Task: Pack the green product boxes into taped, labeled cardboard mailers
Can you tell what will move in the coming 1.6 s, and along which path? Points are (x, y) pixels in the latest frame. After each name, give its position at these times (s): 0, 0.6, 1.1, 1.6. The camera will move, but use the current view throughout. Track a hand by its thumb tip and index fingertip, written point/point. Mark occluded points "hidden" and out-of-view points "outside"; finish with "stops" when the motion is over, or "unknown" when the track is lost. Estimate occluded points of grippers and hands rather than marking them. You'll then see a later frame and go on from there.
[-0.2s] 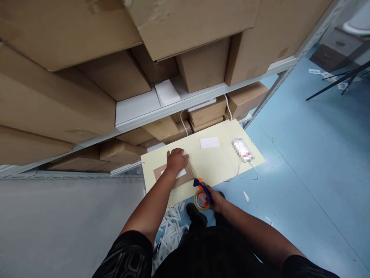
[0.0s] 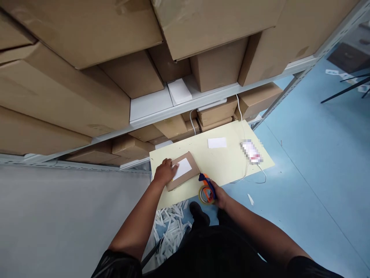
orange and blue tape dispenser: hidden (204, 170) (206, 173) (214, 186)
left hand: (178, 164)/(173, 159) (188, 187)/(179, 169) (191, 189)/(183, 173) (186, 178)/(177, 165)

